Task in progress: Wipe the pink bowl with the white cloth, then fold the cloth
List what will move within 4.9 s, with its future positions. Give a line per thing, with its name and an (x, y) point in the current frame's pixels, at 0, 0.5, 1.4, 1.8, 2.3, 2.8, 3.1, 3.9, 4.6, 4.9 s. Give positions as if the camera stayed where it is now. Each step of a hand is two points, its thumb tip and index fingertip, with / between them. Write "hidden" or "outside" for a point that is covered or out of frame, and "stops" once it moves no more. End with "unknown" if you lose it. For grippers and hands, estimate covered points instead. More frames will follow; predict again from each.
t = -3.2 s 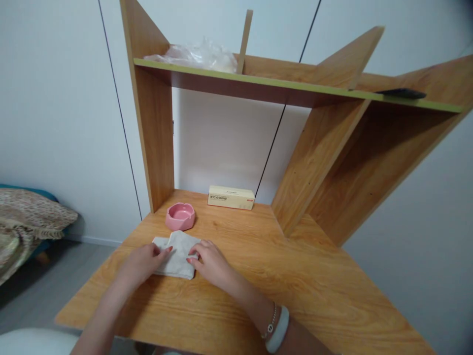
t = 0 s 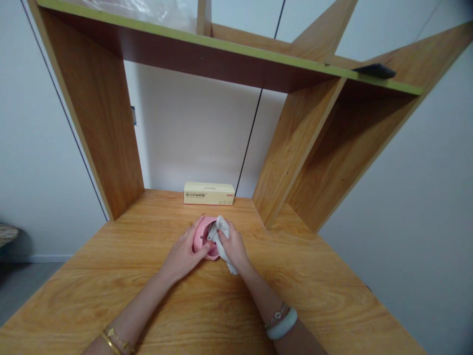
white cloth: (224, 242) (226, 244) (225, 246) (227, 246) (229, 248) (228, 252) (228, 252) (228, 256) stops
right hand: (220, 232)/(221, 218) (221, 232)/(230, 212) (222, 227)/(236, 209) (223, 226)/(236, 208) (226, 233)/(233, 210) (227, 229)/(233, 210) (225, 229)/(237, 208) stops

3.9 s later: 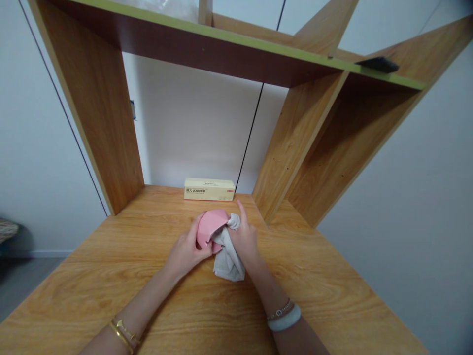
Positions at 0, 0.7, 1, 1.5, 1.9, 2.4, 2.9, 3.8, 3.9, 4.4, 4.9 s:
pink bowl: (211, 229) (209, 225) (212, 229) (211, 227) (213, 221) (211, 231) (210, 224) (210, 220) (210, 220) (211, 226) (191, 216)
left hand: (212, 242)/(203, 213) (210, 240)/(200, 210) (210, 243)/(205, 212) (211, 240)/(203, 213) (213, 238)/(198, 210) (212, 244)/(207, 218) (211, 239)/(202, 213) (215, 239)/(199, 210) (214, 239)/(199, 211) (209, 240)/(203, 214) (187, 220)/(182, 213)

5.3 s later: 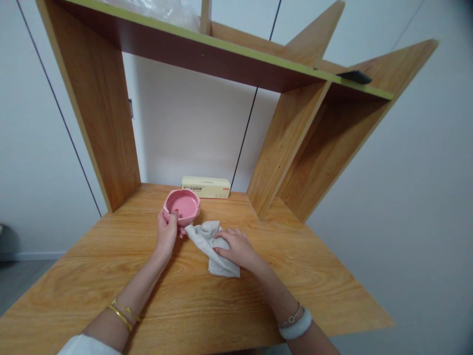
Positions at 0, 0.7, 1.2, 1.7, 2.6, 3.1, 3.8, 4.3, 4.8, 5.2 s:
pink bowl: (183, 207) (194, 212) (229, 207) (242, 218) stops
white cloth: (217, 248) (203, 275) (203, 275) (203, 275) (229, 260) (254, 272) (203, 279) (205, 281) (201, 287) (206, 286)
left hand: (179, 210)/(175, 212) (189, 214)/(187, 217) (196, 219)/(195, 215) (188, 215)/(191, 227) (186, 249)/(186, 268) (228, 298)/(224, 272) (139, 300)/(155, 276) (146, 295)/(157, 285) (136, 296)/(152, 289) (196, 293)/(211, 279)
right hand: (215, 250)/(213, 240) (212, 220)/(215, 211) (240, 211)/(235, 215) (251, 217)/(250, 228) (252, 246)/(256, 249) (301, 268)/(303, 260) (242, 271)/(239, 263) (239, 254)/(233, 253) (269, 288)/(252, 287) (250, 276)/(255, 278)

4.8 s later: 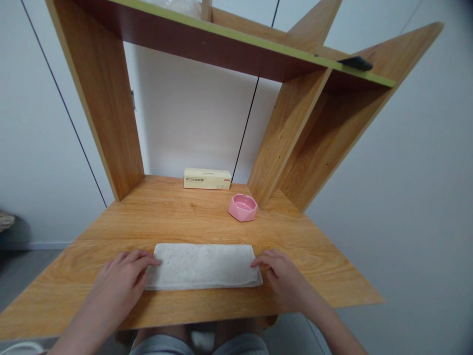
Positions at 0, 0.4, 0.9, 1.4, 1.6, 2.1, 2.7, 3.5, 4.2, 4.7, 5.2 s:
white cloth: (204, 266) (208, 266) (218, 264) (185, 270) (197, 265) (235, 249) (255, 229) stops
left hand: (146, 273)/(160, 268) (200, 271)/(213, 259) (209, 266)/(216, 253) (162, 257)/(161, 250) (176, 264)/(173, 260) (188, 262)/(186, 255) (208, 220)/(206, 227) (201, 222)/(200, 230) stops
right hand: (267, 268)/(252, 267) (250, 258)/(255, 260) (243, 235)/(245, 221) (188, 246)/(186, 228) (220, 242)/(219, 230) (248, 238)/(252, 221) (229, 219)/(225, 210) (206, 229)/(203, 225) stops

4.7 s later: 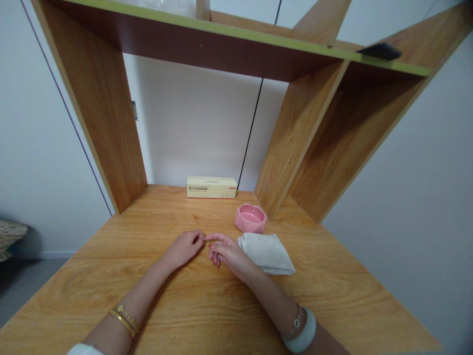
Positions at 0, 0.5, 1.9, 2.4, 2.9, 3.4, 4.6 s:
pink bowl: (251, 219) (251, 219) (251, 219) (251, 219) (251, 219) (248, 217) (162, 217)
right hand: (210, 248)/(206, 242) (210, 249)/(206, 242) (210, 249)/(206, 242) (210, 249)/(206, 243) (251, 221)/(245, 217) (248, 226)/(247, 224) (171, 219)/(168, 213)

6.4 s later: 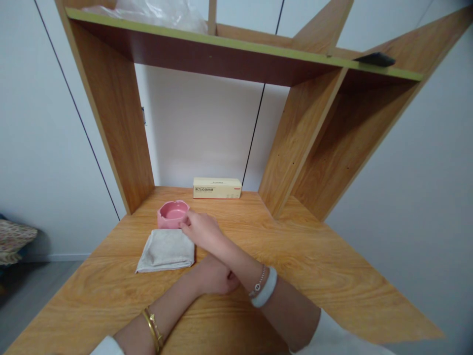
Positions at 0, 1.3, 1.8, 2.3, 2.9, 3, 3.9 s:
left hand: (236, 278)/(237, 281) (237, 268)/(233, 268) (239, 264)/(233, 267) (240, 264)/(232, 269) stops
right hand: (183, 225)/(185, 225) (226, 227)/(225, 236) (226, 227)/(225, 236) (227, 227)/(224, 236) (227, 227)/(224, 236) (227, 227)/(224, 236) (224, 230)/(222, 236)

